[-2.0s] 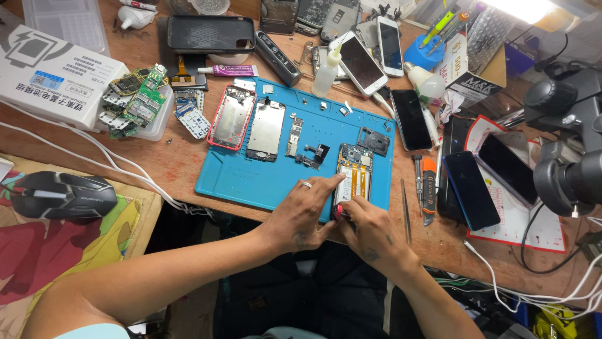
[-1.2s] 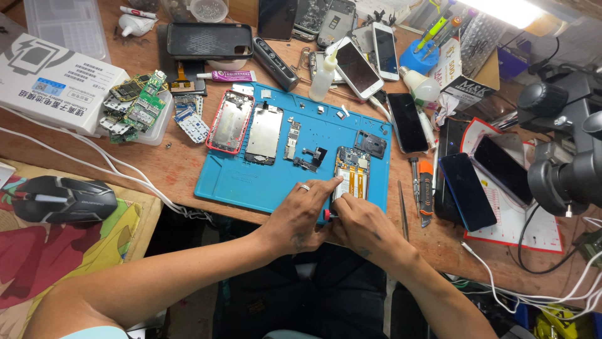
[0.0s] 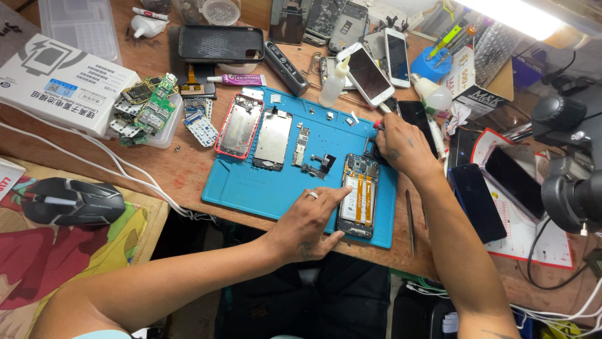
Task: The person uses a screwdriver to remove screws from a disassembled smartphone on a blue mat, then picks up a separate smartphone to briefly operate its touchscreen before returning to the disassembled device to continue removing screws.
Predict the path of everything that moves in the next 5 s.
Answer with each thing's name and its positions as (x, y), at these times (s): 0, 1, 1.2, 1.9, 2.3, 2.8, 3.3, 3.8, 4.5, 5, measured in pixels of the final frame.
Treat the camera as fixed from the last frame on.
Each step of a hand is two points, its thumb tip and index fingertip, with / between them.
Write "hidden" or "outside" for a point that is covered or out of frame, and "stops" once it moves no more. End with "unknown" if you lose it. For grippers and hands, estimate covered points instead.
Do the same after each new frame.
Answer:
red-capped precision screwdriver: (379, 127) (406, 128) (418, 150) (417, 204) (384, 227) (374, 231) (365, 229) (361, 228) (368, 225) (362, 229)
left hand: (337, 233)/(346, 185) (337, 232)/(346, 185) (336, 232)/(346, 186) (338, 233)/(346, 189) (339, 235)/(343, 198) (339, 234)/(342, 206) (343, 236)/(341, 206) (339, 236)/(342, 207) (339, 237)/(336, 215) (339, 236)/(340, 224)
right hand: (380, 131)/(388, 128) (403, 133)/(406, 135) (407, 154)/(408, 158) (409, 207)/(409, 208) (373, 232)/(385, 220) (362, 236)/(373, 223) (347, 239)/(369, 221) (347, 243)/(362, 222) (352, 237)/(369, 209) (355, 243)/(364, 219)

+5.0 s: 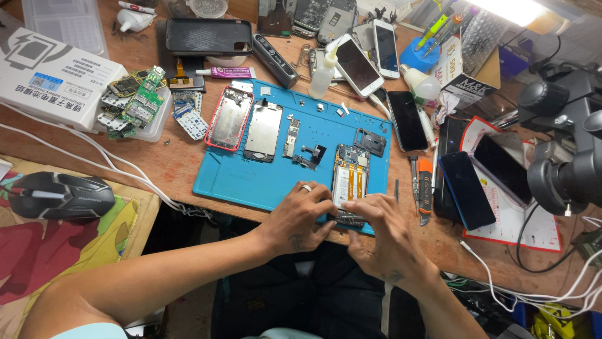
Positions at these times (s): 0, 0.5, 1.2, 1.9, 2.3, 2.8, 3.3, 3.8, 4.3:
red-capped precision screwdriver: (354, 218) (363, 217) (360, 13) outside outside outside (388, 96) (382, 176) (359, 199)
right hand: (347, 232)/(355, 207) (356, 222)/(365, 192) (349, 17)/(349, 22) outside outside outside (382, 101)/(381, 101) (369, 185)/(389, 144) (346, 208)/(349, 174)

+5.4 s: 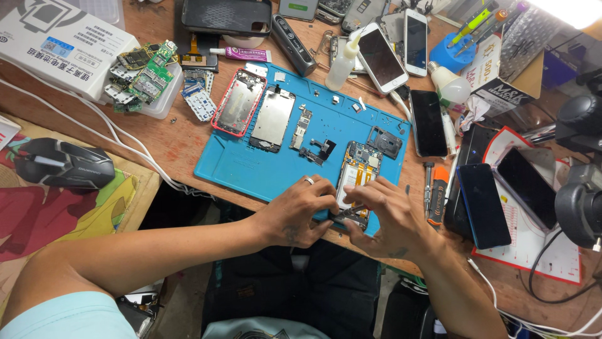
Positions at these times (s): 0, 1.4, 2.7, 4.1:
red-capped precision screwdriver: (353, 211) (332, 228) (397, 147) (416, 127)
left hand: (328, 226)/(332, 213) (316, 210)/(327, 210) stops
right hand: (348, 220)/(350, 188) (333, 232)/(340, 224) (398, 158)/(402, 151) (409, 130)/(407, 133)

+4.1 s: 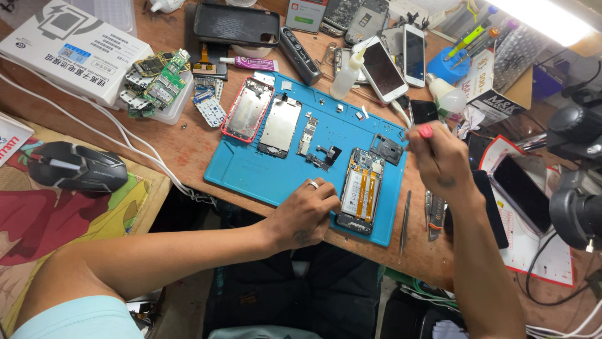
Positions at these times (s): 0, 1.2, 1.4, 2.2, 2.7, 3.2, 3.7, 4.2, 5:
red-capped precision screwdriver: (421, 132) (383, 206) (381, 209) (373, 216) (376, 210) (396, 178) (400, 21) outside outside
left hand: (324, 216)/(333, 209) (338, 226)/(337, 209) stops
right hand: (415, 135)/(412, 138) (369, 213)/(381, 184) (366, 215)/(379, 186) (366, 220)/(376, 210) (373, 217)/(382, 197) (399, 165)/(412, 132) (392, 27)/(388, 22) outside outside

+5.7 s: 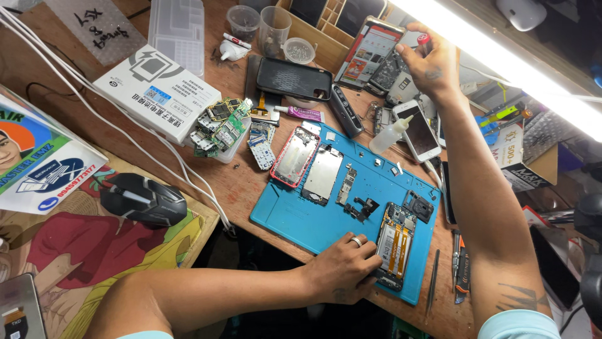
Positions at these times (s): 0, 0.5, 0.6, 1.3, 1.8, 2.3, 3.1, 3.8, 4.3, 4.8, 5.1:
red-capped precision screwdriver: (423, 44) (416, 60) (424, 71) (441, 239) (432, 249) (434, 249) (466, 273) stops
gold-edged touchscreen smartphone: (370, 53) (370, 53) (370, 53) (370, 53) (362, 56) (390, 66) (366, 266) (367, 280) (367, 281) (371, 284) (373, 285)
left hand: (369, 282)/(369, 266) (368, 281)/(368, 267) (369, 281)/(368, 266) (353, 66)/(347, 49) (358, 45)/(350, 37) (376, 57)/(367, 60) (360, 244)/(353, 232) (337, 289)/(346, 238) (339, 293)/(347, 241) (350, 309)/(350, 246) (346, 300)/(349, 245)
right hand: (399, 50)/(408, 31) (400, 68)/(411, 63) (409, 77)/(417, 75) (429, 242)/(429, 235) (420, 249)/(424, 240) (420, 248)/(427, 238) (396, 318)/(378, 253) outside/(376, 267) outside/(378, 269) outside/(376, 265) outside/(383, 268)

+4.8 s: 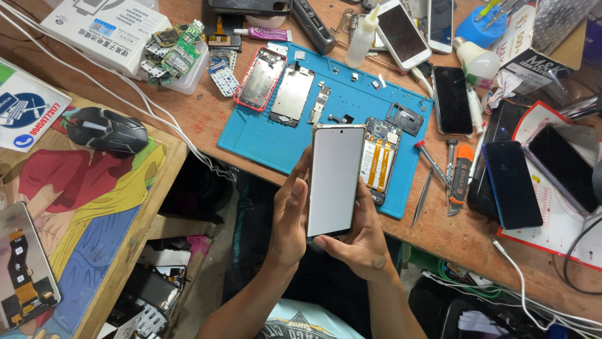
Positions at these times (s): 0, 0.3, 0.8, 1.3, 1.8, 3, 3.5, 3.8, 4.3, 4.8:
gold-edged touchscreen smartphone: (335, 182) (336, 182) (339, 183) (344, 183) (343, 182) (332, 184) (337, 183) (340, 181) (345, 134) (352, 115)
left hand: (294, 187)/(313, 148) (293, 182)/(312, 148) (314, 188)/(317, 146) (334, 195)/(322, 146) (355, 203)/(318, 143) (357, 145)/(331, 139) (321, 129)/(322, 149) (310, 124)/(316, 152) (327, 69)/(328, 86) (332, 49)/(333, 66)
right hand: (319, 241)/(351, 173) (339, 240)/(355, 174) (339, 241)/(362, 178) (344, 238)/(366, 177) (343, 238)/(366, 178) (333, 234)/(356, 177) (335, 234)/(358, 178) (358, 213)/(359, 175) (376, 173)/(365, 138) (377, 169)/(367, 139)

